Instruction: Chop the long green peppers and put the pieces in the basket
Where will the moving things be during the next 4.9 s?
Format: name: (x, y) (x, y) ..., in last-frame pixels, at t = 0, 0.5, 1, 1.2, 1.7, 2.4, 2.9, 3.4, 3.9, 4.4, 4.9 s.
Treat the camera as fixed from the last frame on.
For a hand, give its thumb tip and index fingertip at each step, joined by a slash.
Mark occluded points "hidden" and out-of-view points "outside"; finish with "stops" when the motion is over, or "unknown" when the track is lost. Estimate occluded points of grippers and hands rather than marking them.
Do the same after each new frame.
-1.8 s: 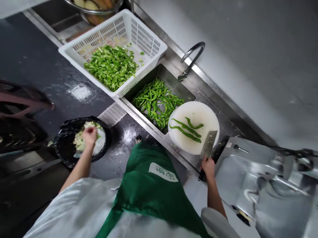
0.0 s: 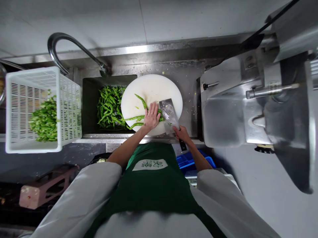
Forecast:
steel cleaver: (170, 117) (170, 118) (167, 118) (167, 119) (166, 126) (164, 122) (164, 122) (159, 126) (156, 128) (157, 127) (157, 125)
bunch of long green peppers: (146, 116) (146, 116) (146, 114) (147, 115) (147, 115) (150, 118) (151, 119) (150, 121) (150, 121) (155, 120) (155, 119)
right hand: (172, 126)/(176, 130) (173, 128)/(178, 133) (169, 129)/(173, 134) (167, 130)/(171, 135) (165, 134)/(170, 139) (162, 132)/(166, 137) (164, 133)/(169, 137) (160, 135)/(165, 140) (155, 136)/(158, 141) unknown

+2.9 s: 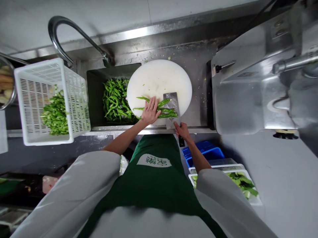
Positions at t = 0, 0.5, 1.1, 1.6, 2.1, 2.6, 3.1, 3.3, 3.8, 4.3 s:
steel cleaver: (172, 111) (168, 115) (164, 118) (164, 116) (165, 115) (165, 114) (157, 113) (156, 113) (155, 112) (153, 112)
left hand: (161, 111)/(157, 100) (162, 112)/(158, 99) (155, 110)/(152, 98) (159, 112)/(158, 101) (137, 99)/(127, 87) (154, 106)/(151, 97) (153, 107)/(150, 95) (151, 106)/(148, 95) (149, 106)/(146, 95) (149, 107)/(147, 95)
right hand: (173, 122)/(178, 127) (169, 125)/(174, 130) (163, 126)/(166, 131) unknown

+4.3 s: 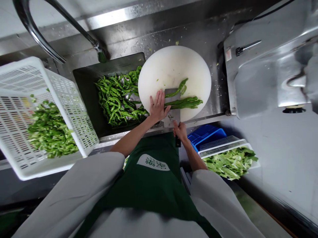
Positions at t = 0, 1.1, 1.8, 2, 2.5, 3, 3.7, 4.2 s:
steel cleaver: (172, 110) (221, 96) (213, 82) (212, 83) (191, 84) (187, 90) (185, 82) (180, 87)
bunch of long green peppers: (180, 100) (177, 99) (176, 99) (176, 101) (172, 102) (173, 101) stops
left hand: (171, 106)/(164, 93) (189, 95)/(179, 80) (183, 94)/(183, 91) (188, 106)/(184, 92) (186, 104)/(183, 93) (182, 100)/(179, 95) (179, 97)/(176, 97) (177, 97)/(176, 96)
right hand: (173, 120)/(173, 127) (220, 116)/(220, 117) (217, 98)/(217, 96) (218, 98)/(216, 97) (202, 102)/(200, 101) (199, 108)/(197, 105) (195, 96)/(194, 94) (192, 99)/(191, 98)

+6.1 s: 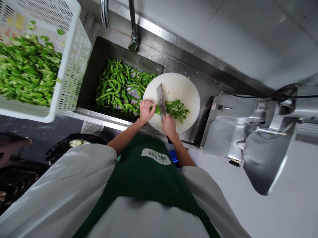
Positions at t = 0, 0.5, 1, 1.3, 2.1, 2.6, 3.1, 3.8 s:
steel cleaver: (161, 102) (158, 101) (153, 100) (158, 100) (196, 111) (195, 121) (186, 117) (65, 83)
bunch of long green peppers: (170, 110) (173, 110) (173, 110) (173, 110) (174, 108) (173, 108) (175, 108) (54, 73)
left hand: (155, 104)/(154, 104) (139, 102)/(137, 96) (145, 105)/(145, 99) (136, 106)/(134, 98) (174, 110)/(169, 99) (185, 122)/(183, 108) (190, 121)/(188, 112) (56, 76)/(43, 64)
right hand: (164, 118)/(164, 118) (159, 117)/(160, 118) (156, 114)/(157, 113) (161, 114)/(161, 114) (195, 129)/(196, 125) (194, 127)/(193, 131) (181, 127)/(179, 129) (71, 104)/(79, 107)

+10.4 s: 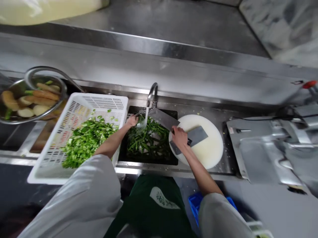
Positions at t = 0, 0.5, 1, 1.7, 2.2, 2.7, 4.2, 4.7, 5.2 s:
steel cleaver: (165, 121) (191, 150) (195, 141) hidden hidden (186, 151) (207, 156) (207, 153) hidden
left hand: (138, 117)/(137, 117) (192, 152)/(197, 153) (204, 172)/(212, 171) (180, 173)/(184, 170) (167, 185)/(170, 180) (164, 195)/(167, 190) outside outside outside
right hand: (174, 133)/(173, 129) (190, 158)/(191, 164) (196, 152)/(198, 157) unknown

